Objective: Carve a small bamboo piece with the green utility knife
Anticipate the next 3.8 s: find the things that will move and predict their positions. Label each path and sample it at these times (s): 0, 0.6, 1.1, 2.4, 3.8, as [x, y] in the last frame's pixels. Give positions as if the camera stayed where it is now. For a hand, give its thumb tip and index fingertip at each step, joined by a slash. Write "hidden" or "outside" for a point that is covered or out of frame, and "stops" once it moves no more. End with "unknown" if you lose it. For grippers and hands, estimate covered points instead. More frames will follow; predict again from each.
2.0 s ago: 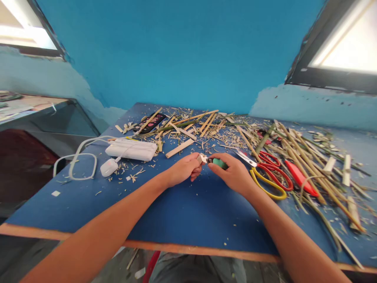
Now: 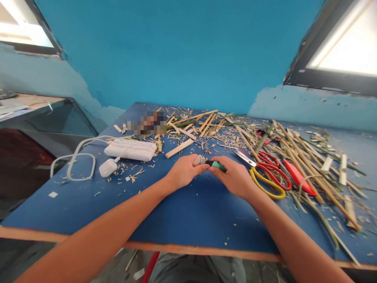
left hand: [209, 165]/[196, 169] [210, 169]/[201, 167] [208, 165]/[196, 168] [205, 158]/[203, 158] [209, 163]/[209, 165]

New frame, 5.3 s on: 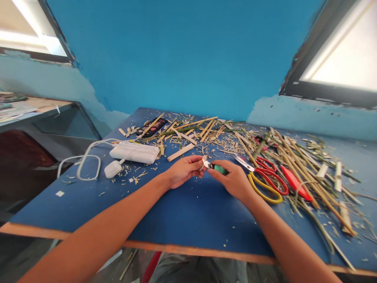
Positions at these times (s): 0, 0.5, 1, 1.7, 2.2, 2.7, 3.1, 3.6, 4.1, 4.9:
left hand: [205, 163]/[207, 164] [209, 169]/[209, 173] [205, 163]/[206, 164] [206, 165]/[205, 169] [209, 169]/[209, 173] [207, 165]/[206, 167] [206, 168]/[205, 168] [204, 162]/[205, 164] [208, 167]/[209, 172] [211, 174]/[206, 172]

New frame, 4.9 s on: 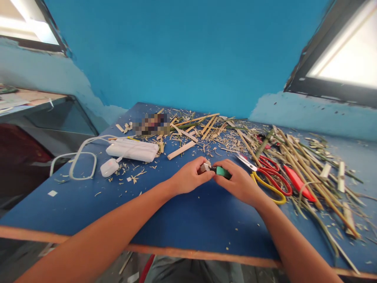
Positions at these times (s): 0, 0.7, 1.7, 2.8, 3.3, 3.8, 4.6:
left hand: [214, 174]/[208, 171] [213, 169]/[203, 173] [214, 165]/[212, 166] [220, 179]/[208, 179] [215, 171]/[201, 174] [217, 176]/[207, 174] [217, 174]/[206, 172]
right hand: [216, 176]/[211, 169] [214, 173]/[212, 167] [216, 174]/[214, 172] [218, 183]/[217, 180] [216, 175]/[216, 170] [215, 181]/[213, 178] [214, 180]/[213, 176]

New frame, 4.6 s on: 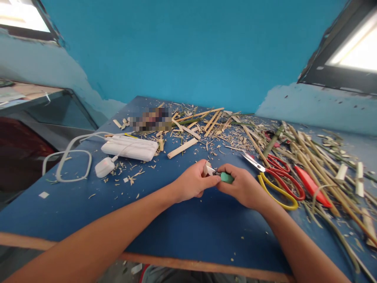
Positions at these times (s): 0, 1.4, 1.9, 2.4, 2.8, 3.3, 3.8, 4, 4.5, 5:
small bamboo piece: [206, 169] [209, 170] [211, 166] [212, 168] [213, 167] [214, 168] [215, 168] [214, 167] stops
left hand: [222, 178]/[209, 174] [211, 169]/[210, 169] [214, 163]/[215, 163] [215, 166]/[215, 169] [215, 166]/[215, 166] [216, 168]/[212, 166] [219, 169]/[213, 167] [216, 167]/[215, 166] [214, 164]/[214, 166] [213, 165]/[211, 167]
right hand: [218, 183]/[217, 178] [216, 181]/[221, 175] [218, 177]/[222, 175] [220, 177]/[222, 176] [220, 179]/[222, 176] [220, 177]/[223, 176] [220, 174]/[223, 171] [219, 175]/[223, 174] [219, 178]/[222, 175] [219, 179]/[222, 177]

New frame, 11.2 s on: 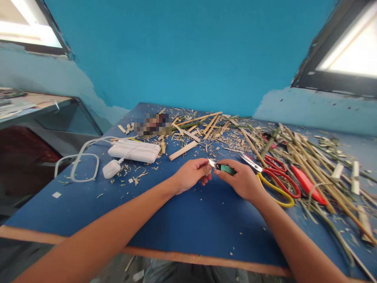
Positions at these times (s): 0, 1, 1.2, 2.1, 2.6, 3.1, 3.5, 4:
small bamboo piece: [210, 166] [205, 165] [204, 166] [201, 165] [202, 164] [202, 165] [198, 161] [200, 156]
left hand: [215, 166]/[213, 173] [218, 174]/[210, 173] [218, 173]/[205, 174] [217, 174]/[205, 169] [218, 174]/[205, 170] [218, 171]/[204, 172] [214, 167]/[198, 170] [204, 161]/[202, 161]
right hand: [217, 172]/[217, 165] [216, 176]/[215, 168] [216, 178]/[215, 168] [214, 177]/[212, 167] [215, 177]/[213, 167] [214, 176]/[213, 166] [216, 172]/[217, 162] [220, 168]/[226, 160]

